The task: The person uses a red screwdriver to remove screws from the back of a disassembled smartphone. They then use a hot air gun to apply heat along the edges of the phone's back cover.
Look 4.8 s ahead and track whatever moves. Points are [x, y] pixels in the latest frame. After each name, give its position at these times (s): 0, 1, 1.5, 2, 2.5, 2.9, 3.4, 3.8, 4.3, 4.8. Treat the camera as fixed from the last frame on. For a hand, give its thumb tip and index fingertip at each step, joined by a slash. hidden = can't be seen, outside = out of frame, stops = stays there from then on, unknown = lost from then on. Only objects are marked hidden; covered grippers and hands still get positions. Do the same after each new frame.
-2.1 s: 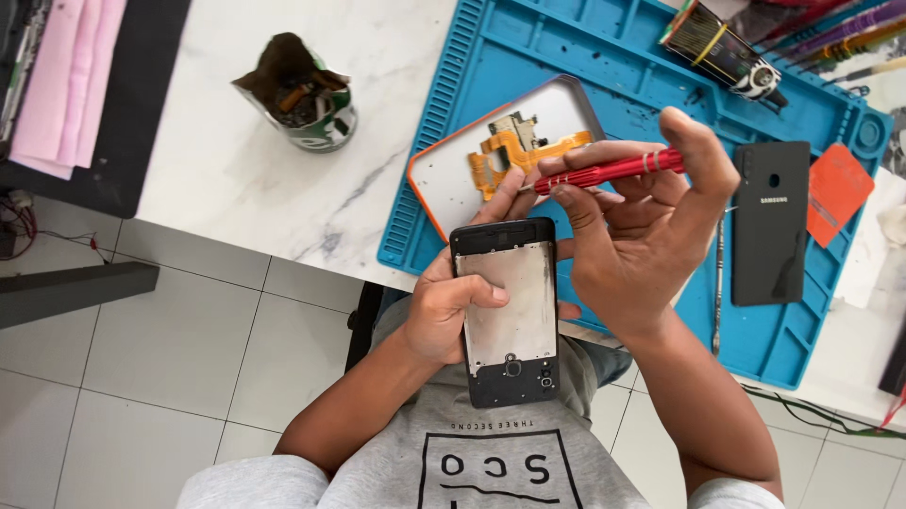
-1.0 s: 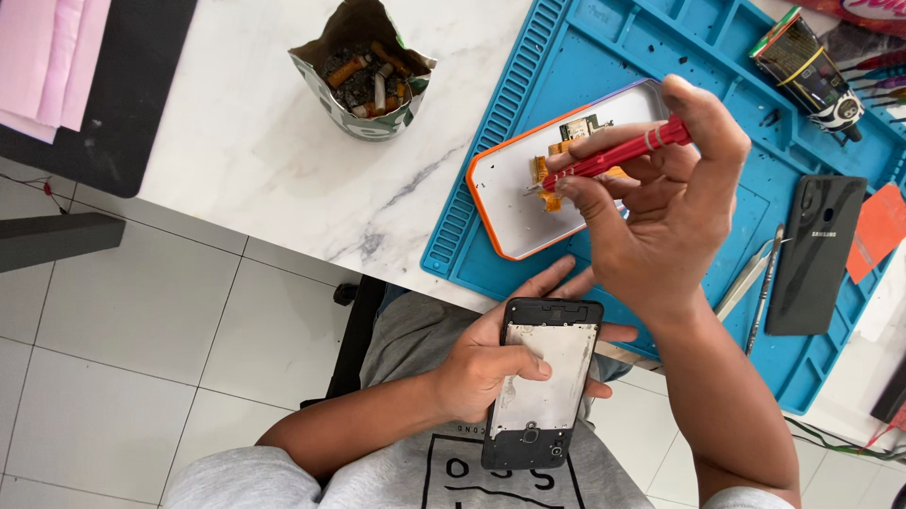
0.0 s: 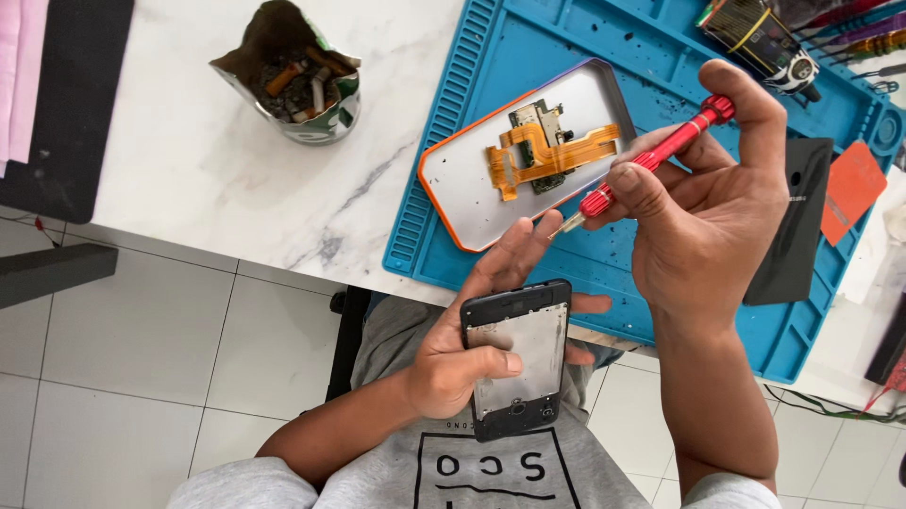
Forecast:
red screwdriver: [648, 161] [676, 186] [679, 190] [675, 205] [676, 208] [673, 205] [673, 207] [676, 236] [678, 225] [695, 212]
left hand: [520, 361]/[526, 226] [530, 349]/[552, 222] [533, 345]/[558, 219] [524, 345]/[549, 213] [522, 343]/[555, 214] [521, 347]/[549, 206] [522, 347]/[555, 212] [519, 347]/[555, 210] [521, 348]/[558, 214] [527, 345]/[549, 206]
right hand: [619, 159]/[706, 79] [616, 177]/[772, 115] [614, 178]/[769, 125] [609, 197]/[782, 154] [606, 200]/[784, 151] [608, 200]/[775, 152] [608, 200]/[775, 155] [606, 224]/[790, 209] [617, 221]/[791, 183] [638, 206]/[833, 158]

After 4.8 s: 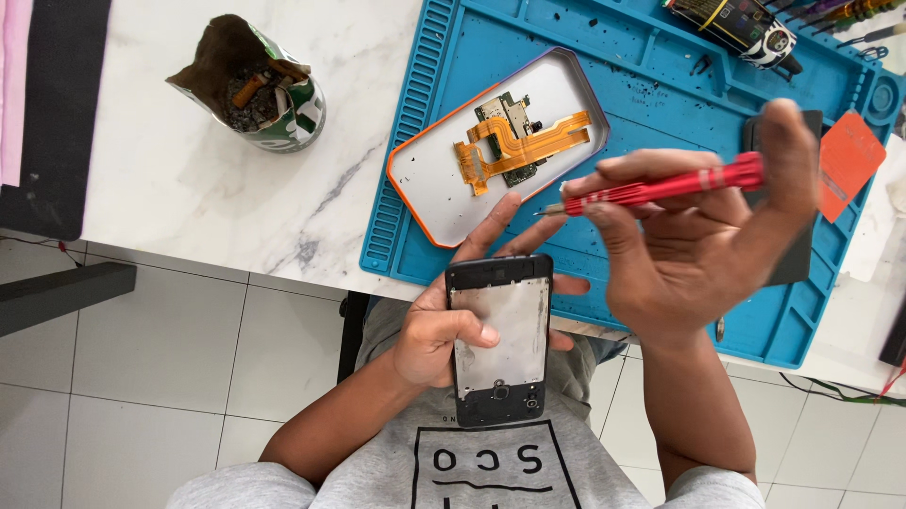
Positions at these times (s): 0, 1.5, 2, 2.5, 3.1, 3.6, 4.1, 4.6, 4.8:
smartphone without back cover: [500, 341] [604, 260] [606, 255] [613, 257] [612, 256] [610, 258] [608, 258] [608, 259] [601, 275]
red screwdriver: [651, 191] [762, 301] [761, 309] [753, 314] [752, 292] [752, 292] [745, 296] [744, 297] [748, 274]
left hand: [494, 335]/[518, 196] [608, 243]/[612, 142] [612, 240]/[606, 143] [617, 243]/[613, 145] [617, 243]/[609, 145] [616, 244]/[608, 146] [614, 243]/[604, 145] [612, 245]/[602, 144] [604, 257]/[592, 158]
right hand: [600, 189]/[775, 124] [700, 302]/[838, 284] [717, 296]/[829, 305] [755, 308]/[747, 304] [722, 303]/[757, 291] [742, 294]/[750, 275] [736, 299]/[739, 276] [728, 301]/[749, 296] [753, 276]/[769, 276]

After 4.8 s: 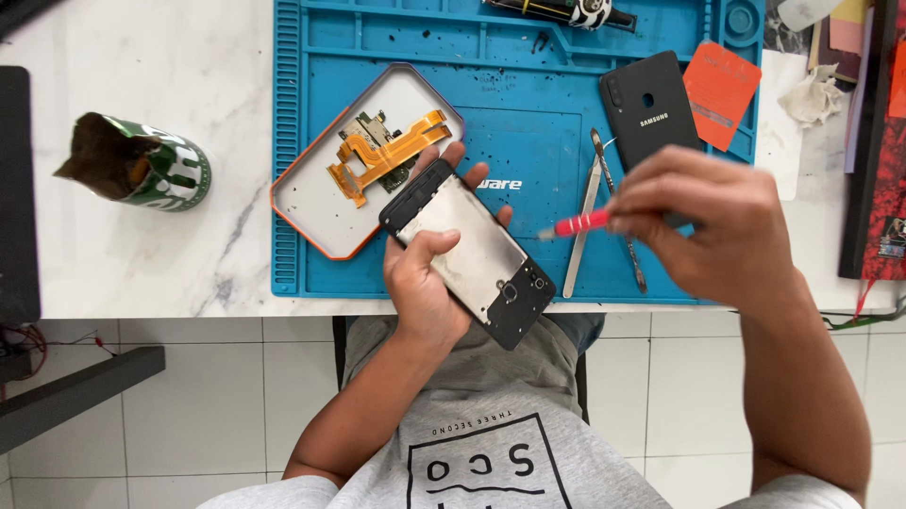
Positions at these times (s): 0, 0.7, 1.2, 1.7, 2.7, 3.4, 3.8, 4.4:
smartphone without back cover: [467, 253] [434, 230] [534, 287] [484, 276] [477, 289] [496, 299] [492, 292] [488, 274]
red screwdriver: [599, 219] [540, 145] stops
left hand: [457, 236]/[432, 152] [356, 220]/[317, 154] [490, 296]/[560, 247] [488, 283]/[492, 234] [475, 287]/[490, 259] [518, 309]/[514, 248] [517, 295]/[504, 244] [504, 271]/[492, 229]
right hand: [605, 220]/[616, 216] [517, 262]/[527, 181] [538, 206]/[533, 158] [613, 27]/[627, 2] [675, 143]/[652, 159] [560, 246]/[576, 254] [593, 215]/[686, 154] [584, 154]/[592, 69]

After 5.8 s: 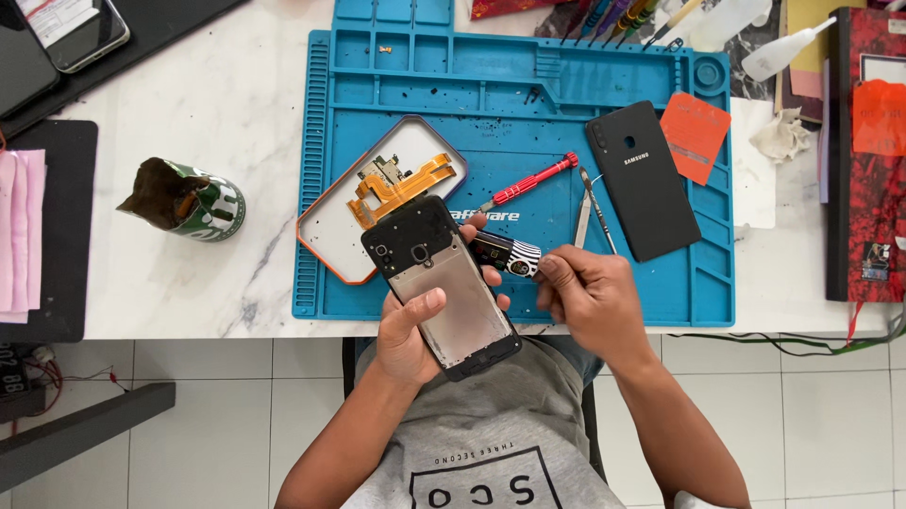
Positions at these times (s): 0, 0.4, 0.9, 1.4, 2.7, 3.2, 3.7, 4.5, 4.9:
smartphone without back cover: [442, 288] [438, 292] [397, 281] [433, 312] [461, 322] [461, 322] [464, 326] [475, 320] [486, 320]
black and white glue tube: [495, 252] [494, 253] [449, 234] [504, 270] [609, 248] [611, 259] [618, 267] [641, 300] [667, 327]
small black glue cap: [549, 267] [547, 268] [566, 242] hidden [566, 209] stops
left hand: [444, 300]/[468, 229] [435, 303]/[461, 230] [382, 288]/[412, 211] [437, 323]/[474, 257] [470, 313]/[495, 274] [470, 314]/[496, 271] [476, 320]/[501, 274] [486, 308]/[512, 266] [498, 302]/[515, 256]
right hand: [545, 257]/[533, 287] [541, 258]/[531, 277] [550, 242]/[552, 234] [525, 283]/[512, 227] [605, 263]/[656, 240] [610, 271]/[665, 246] [614, 278]/[663, 249] [627, 307]/[670, 281] [626, 317]/[664, 296]

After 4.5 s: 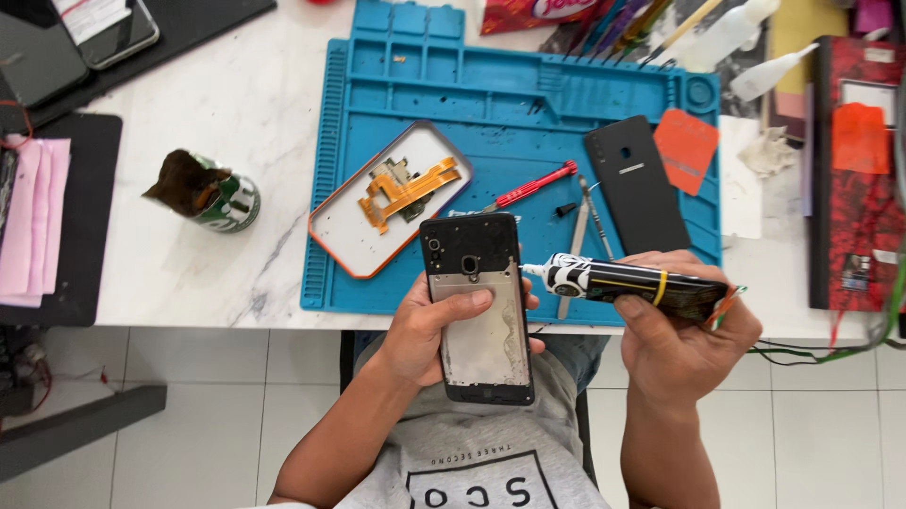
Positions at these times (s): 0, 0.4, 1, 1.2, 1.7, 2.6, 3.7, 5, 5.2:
smartphone without back cover: [478, 308] [488, 310] [491, 298] [488, 289] [486, 294] [478, 292] [466, 280] [454, 277] [453, 276]
black and white glue tube: [634, 286] [632, 297] [632, 285] [625, 291] [632, 288] [635, 305] [632, 346] [628, 354] [626, 360]
left hand: [489, 296]/[514, 259] [501, 292]/[517, 252] [509, 285]/[521, 248] [504, 278]/[517, 244] [498, 284]/[521, 250] [490, 284]/[514, 243] [474, 271]/[499, 235] [461, 264]/[487, 231] [461, 263]/[487, 232]
right hand: [622, 299]/[662, 275] [621, 307]/[656, 287] [615, 291]/[651, 276] [608, 297]/[643, 279] [618, 299]/[658, 283] [620, 315]/[657, 299] [613, 359]/[678, 361] [611, 366]/[680, 358] [608, 372]/[681, 379]

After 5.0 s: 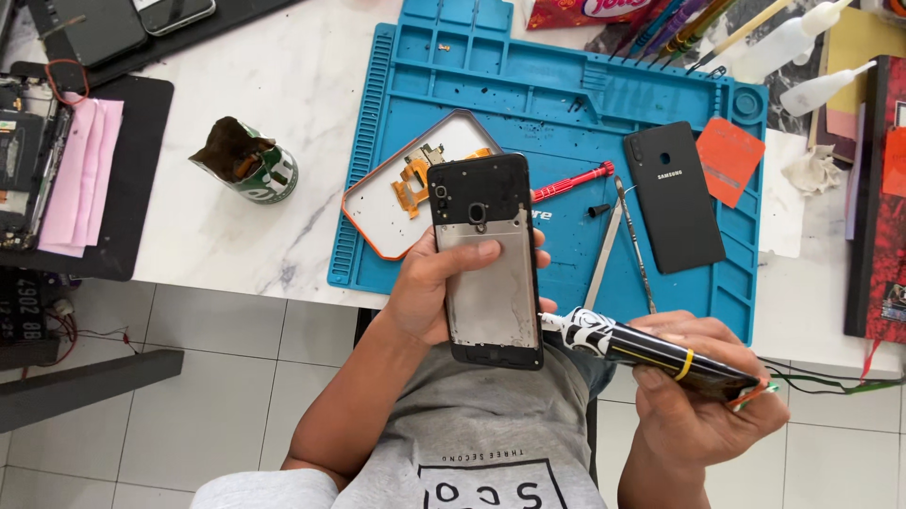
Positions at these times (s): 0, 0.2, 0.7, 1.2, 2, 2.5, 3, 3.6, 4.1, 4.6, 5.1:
smartphone without back cover: [487, 262] [487, 260] [485, 255] [485, 248] [477, 231] [481, 228] [478, 224] [473, 225] [469, 227] [465, 230] [460, 228]
black and white glue tube: [657, 355] [655, 361] [658, 363] [660, 358] [657, 372] [661, 364] [656, 376] [653, 376] [631, 382] [629, 376] [602, 389]
left hand: [496, 249]/[524, 219] [497, 247]/[523, 220] [496, 244]/[524, 215] [496, 237]/[523, 203] [487, 219]/[515, 173] [492, 215]/[520, 176] [486, 207]/[512, 175] [483, 205]/[501, 164] [470, 204]/[497, 166] [449, 203]/[494, 170] [437, 200]/[484, 168]
right hand: [638, 367]/[713, 364] [634, 372]/[714, 384] [640, 379]/[710, 373] [641, 371]/[730, 389] [648, 386]/[752, 404] [646, 375]/[722, 391] [640, 388]/[695, 379] [629, 379]/[687, 383] [611, 384]/[650, 371] [605, 372]/[655, 376] [580, 383]/[628, 384]

